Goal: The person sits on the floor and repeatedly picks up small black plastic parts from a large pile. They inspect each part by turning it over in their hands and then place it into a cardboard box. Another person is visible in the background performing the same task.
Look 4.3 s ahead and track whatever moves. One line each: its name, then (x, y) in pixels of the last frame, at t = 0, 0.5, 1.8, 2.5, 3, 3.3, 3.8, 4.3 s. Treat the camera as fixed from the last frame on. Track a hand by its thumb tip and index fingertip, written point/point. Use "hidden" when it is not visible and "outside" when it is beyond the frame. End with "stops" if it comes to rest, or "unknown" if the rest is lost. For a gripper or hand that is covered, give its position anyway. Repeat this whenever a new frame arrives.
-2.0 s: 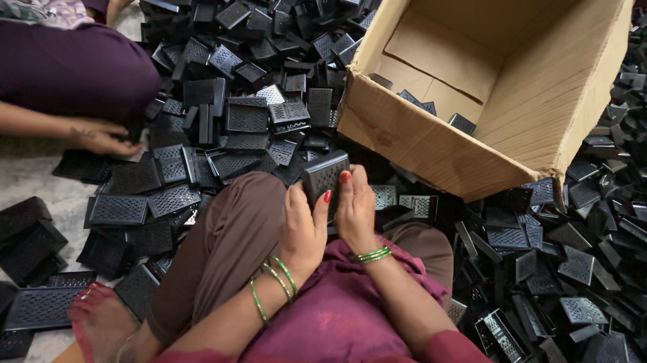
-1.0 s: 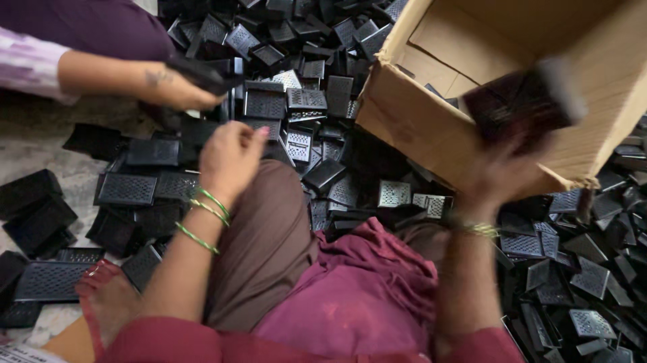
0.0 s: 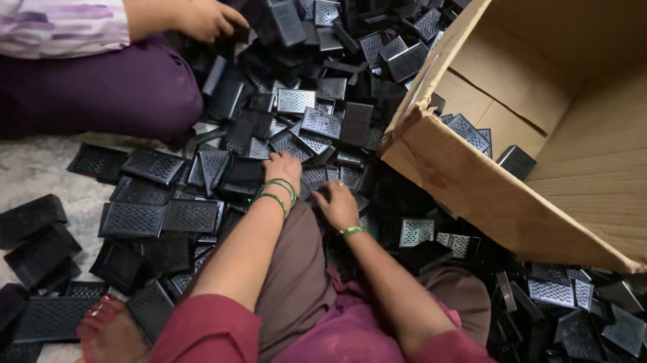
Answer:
black perforated plastic shell: hidden (280, 153) (307, 227) (297, 230) (310, 233) (310, 231) (318, 235) (314, 230)
black plastic cover: hidden (332, 193) (318, 231) (310, 230) (318, 234) (318, 232) (328, 236) (322, 231)
left hand: (295, 180)/(290, 160) (284, 160)/(273, 157) (312, 264)/(299, 206) (305, 263)/(290, 207) (315, 272)/(302, 215) (317, 271)/(302, 216) (330, 269)/(306, 218) (330, 272)/(307, 210)
right hand: (316, 195)/(324, 188) (345, 207)/(349, 179) (326, 263)/(319, 198) (321, 279)/(316, 219) (331, 274)/(324, 218) (332, 274)/(322, 213) (340, 261)/(329, 214) (333, 260)/(326, 213)

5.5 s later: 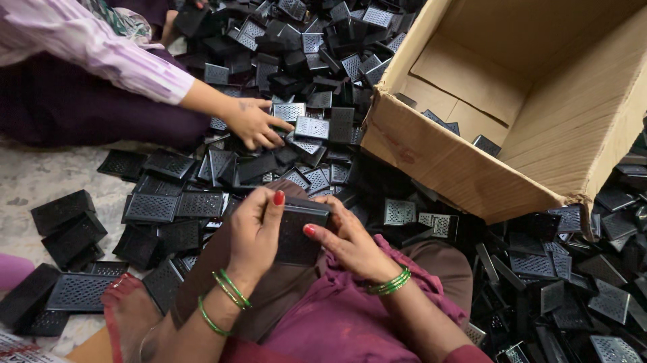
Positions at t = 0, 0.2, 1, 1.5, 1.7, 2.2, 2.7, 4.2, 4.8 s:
black perforated plastic shell: (298, 230) (301, 234) (308, 234) (310, 234) (307, 229) (295, 230) (300, 232) (267, 208) (264, 218)
black plastic cover: (302, 217) (305, 219) (310, 221) (313, 220) (311, 216) (298, 217) (308, 222) (333, 213) hidden
left hand: (279, 195)/(277, 212) (282, 197)/(276, 220) (289, 202)/(297, 214) (290, 204)/(298, 214) (280, 206)/(291, 215) (262, 197)/(277, 211) (274, 202)/(308, 194) (224, 194)/(265, 184) (221, 200)/(268, 191)
right hand: (307, 231)/(307, 207) (305, 234)/(305, 209) (307, 230)/(309, 202) (308, 230)/(311, 201) (308, 229)/(314, 195) (302, 232)/(301, 196) (307, 223)/(310, 185) (323, 221)/(329, 200) (316, 230)/(311, 202)

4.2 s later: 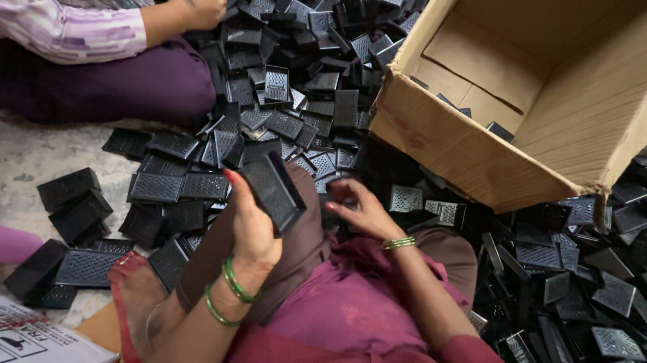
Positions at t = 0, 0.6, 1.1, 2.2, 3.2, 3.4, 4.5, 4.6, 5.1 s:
black perforated plastic shell: (272, 192) (270, 201) (295, 196) (312, 201) (332, 173) (544, 85) (450, 95) stops
black plastic cover: hidden (343, 186) (318, 196) (319, 202) (336, 174) (550, 85) hidden hidden hidden
black perforated plastic shell: hidden hidden hidden hidden hidden hidden (407, 186) (382, 199) (346, 199)
black perforated plastic cover: hidden hidden hidden hidden hidden hidden (360, 174) (362, 171) (336, 202)
left hand: (229, 176)/(270, 167) (226, 182)/(274, 174) (278, 203)/(289, 173) (303, 229)/(303, 179) (300, 192)/(301, 187) (319, 201)/(315, 199) (366, 191)/(340, 163) (369, 188)/(345, 151) (333, 222)/(336, 179)
right hand: (328, 206)/(335, 186) (320, 215)/(316, 187) (314, 228)/(319, 171) (317, 243)/(325, 177) (355, 187)/(362, 175) (530, 105)/(592, 91) (392, 200)/(417, 169) (388, 197)/(401, 169) (338, 211)/(343, 171)

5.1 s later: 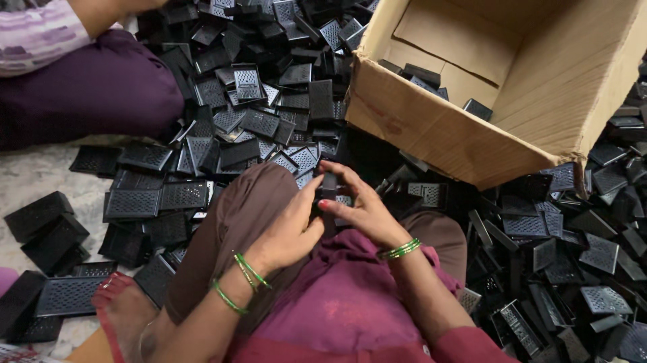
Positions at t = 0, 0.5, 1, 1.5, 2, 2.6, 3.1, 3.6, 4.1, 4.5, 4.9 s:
black perforated plastic shell: (329, 194) (322, 219) (339, 213) (341, 211) (337, 223) (337, 225) (336, 222) (337, 216) (339, 221) (337, 217) (314, 210)
black perforated plastic cover: (319, 198) (315, 223) (328, 219) (324, 228) (326, 225) (327, 228) (326, 225) (327, 219) (329, 224) (327, 220) (309, 216)
left hand: (319, 218)/(317, 174) (324, 238)/(323, 213) (331, 246)/(323, 208) (344, 260)/(320, 205) (329, 255)/(322, 200) (328, 257)/(325, 202) (331, 258)/(322, 200) (335, 254)/(322, 195) (334, 257)/(327, 195) (337, 253)/(321, 195) (334, 236)/(305, 182)
right hand: (322, 206)/(322, 165) (320, 222)/(316, 193) (341, 235)/(345, 188) (342, 241)/(345, 192) (340, 260)/(336, 199) (336, 264)/(339, 200) (336, 262)/(336, 197) (335, 255)/(336, 192) (338, 259)/(339, 190) (338, 253)/(336, 190) (330, 222)/(321, 194)

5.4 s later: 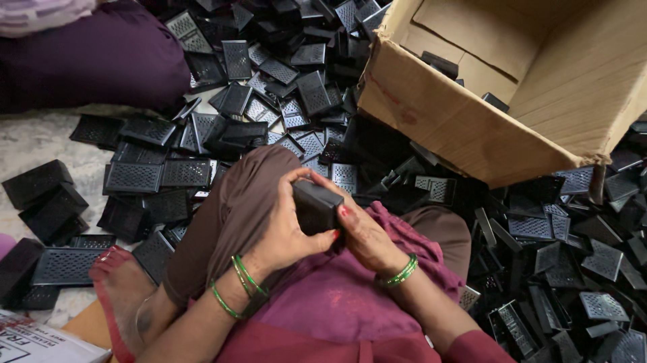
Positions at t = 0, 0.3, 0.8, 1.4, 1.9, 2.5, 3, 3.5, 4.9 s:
black perforated plastic shell: (318, 207) (332, 208) (330, 226) (388, 200) (379, 201) (357, 217) (364, 217) (363, 210) (317, 196)
black perforated plastic cover: (313, 213) (323, 220) (323, 240) hidden hidden hidden hidden hidden hidden
black perforated plastic cover: hidden hidden hidden hidden (329, 193) (326, 194) (331, 199) (351, 212) (313, 197)
left hand: (333, 235)/(305, 172) (335, 239)/(320, 190) (349, 269)/(315, 199) (344, 256)/(338, 234) (333, 188)/(339, 179) (327, 181)/(334, 180) (333, 182)/(347, 178) (353, 251)/(352, 181) (304, 184)/(316, 170)
right hand: (344, 208)/(315, 179) (345, 215)/(327, 180) (342, 209)/(323, 186) (415, 181)/(394, 160) (411, 179)/(383, 161) (387, 192)/(352, 171) (385, 203)/(359, 170) (364, 250)/(367, 175) (341, 228)/(342, 197)

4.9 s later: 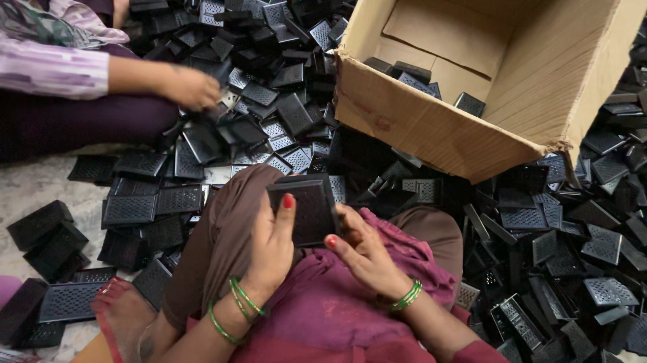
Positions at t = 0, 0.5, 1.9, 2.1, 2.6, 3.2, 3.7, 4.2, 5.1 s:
black perforated plastic shell: (304, 210) (326, 205) (323, 212) (324, 215) (318, 222) (317, 228) (312, 225) (308, 232) outside
black perforated plastic cover: (300, 212) (306, 203) (312, 212) (313, 215) (309, 223) (308, 228) (307, 229) (307, 238) outside
left hand: (288, 199)/(300, 185) (319, 213)/(298, 182) (318, 246)/(310, 185) (316, 252)/(308, 185) (340, 262)/(311, 191) (339, 266)/(309, 199) (297, 207)/(295, 190) (277, 199)/(271, 214) outside
right hand: (331, 239)/(330, 208) (329, 240)/(334, 197) (334, 262)/(336, 202) (332, 265)/(336, 206) (321, 264)/(334, 217) (328, 271)/(333, 222) (319, 263)/(316, 208) (320, 251)/(317, 226) (353, 197)/(342, 184)

